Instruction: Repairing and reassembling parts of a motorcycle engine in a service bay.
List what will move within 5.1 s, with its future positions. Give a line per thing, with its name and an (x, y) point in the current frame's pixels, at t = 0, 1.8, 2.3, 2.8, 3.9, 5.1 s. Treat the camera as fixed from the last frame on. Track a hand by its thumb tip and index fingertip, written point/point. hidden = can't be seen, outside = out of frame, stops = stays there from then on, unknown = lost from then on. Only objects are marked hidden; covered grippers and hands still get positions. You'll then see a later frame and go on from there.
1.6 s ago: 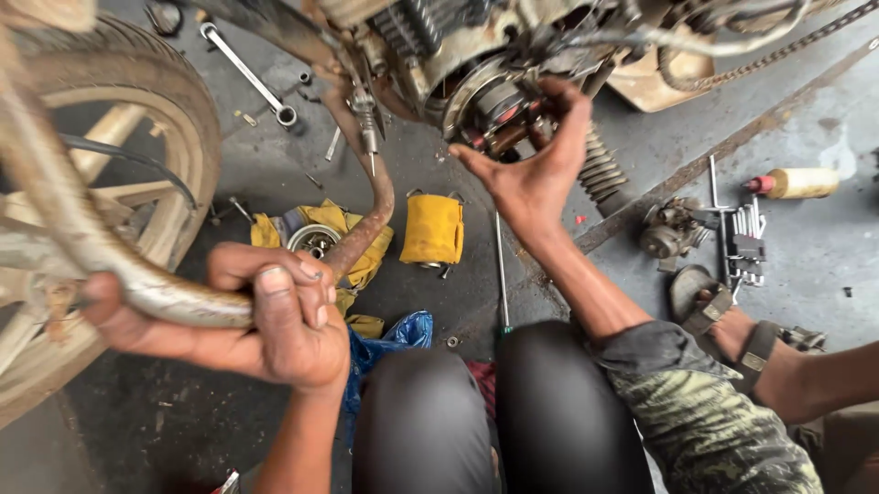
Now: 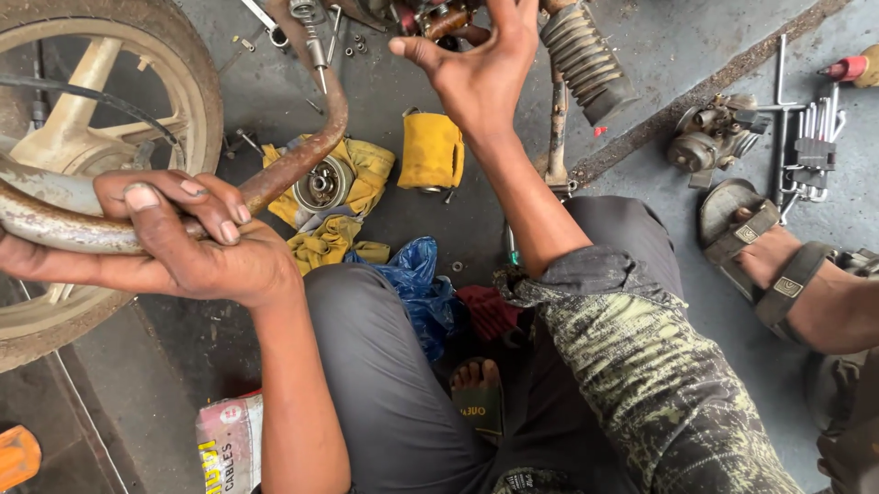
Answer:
small white and red sealant tube: hidden hidden hidden hidden (397, 366) (353, 357)
left hand: (138, 196)/outside (160, 195)/outside (154, 196)/(3, 248) (153, 188)/(4, 237) (231, 291)/(184, 270) (357, 363)/(351, 362)

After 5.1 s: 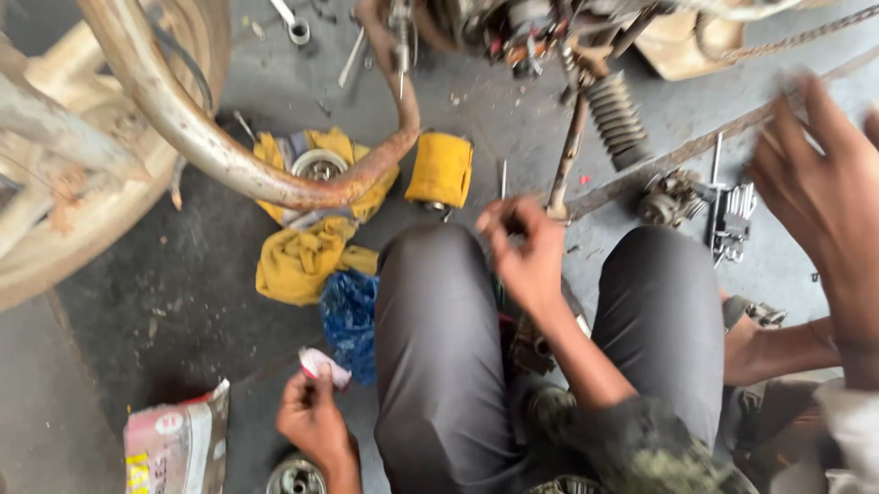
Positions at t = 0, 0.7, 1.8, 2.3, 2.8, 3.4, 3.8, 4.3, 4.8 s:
small white and red sealant tube: (324, 366) (487, 248) (488, 242) (501, 248) (504, 253) (506, 247) (591, 192) (657, 183) outside
left hand: (332, 372)/(324, 370) (487, 262)/(477, 256) (514, 252)/(506, 234) (512, 256)/(507, 245) (517, 256)/(516, 240) (516, 247)/(516, 232) (522, 91)/(512, 60) outside/(577, 3) (567, 11)/(560, 20)
right hand: (477, 228)/(482, 226) (498, 280)/(492, 290) (498, 264)/(483, 267) (519, 272)/(508, 233) (511, 270)/(507, 244) (512, 257)/(512, 238) (597, 196)/(596, 183) (658, 186)/(662, 162) outside

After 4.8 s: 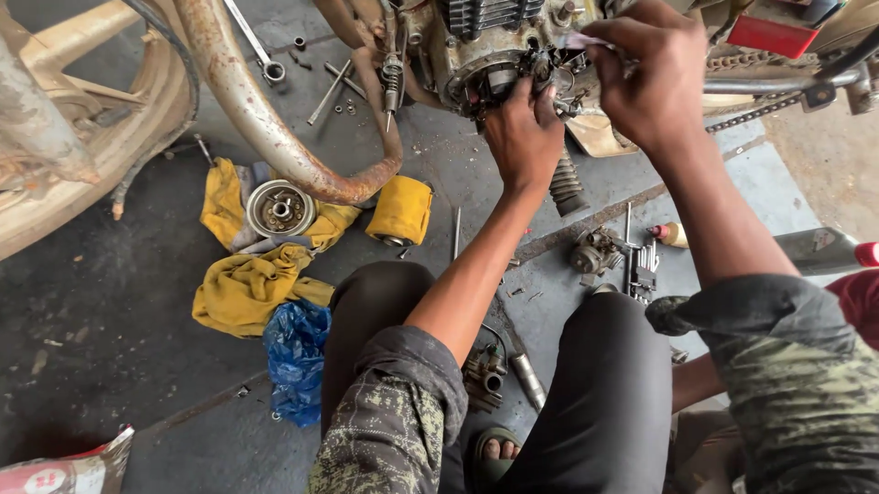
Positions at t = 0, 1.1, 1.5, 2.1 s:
small white and red sealant tube: (586, 41) (553, 64) (586, 52) (555, 36)
right hand: (603, 46)/(594, 28) (577, 73)/(555, 61) (578, 56)/(574, 57) (558, 36)/(565, 34)

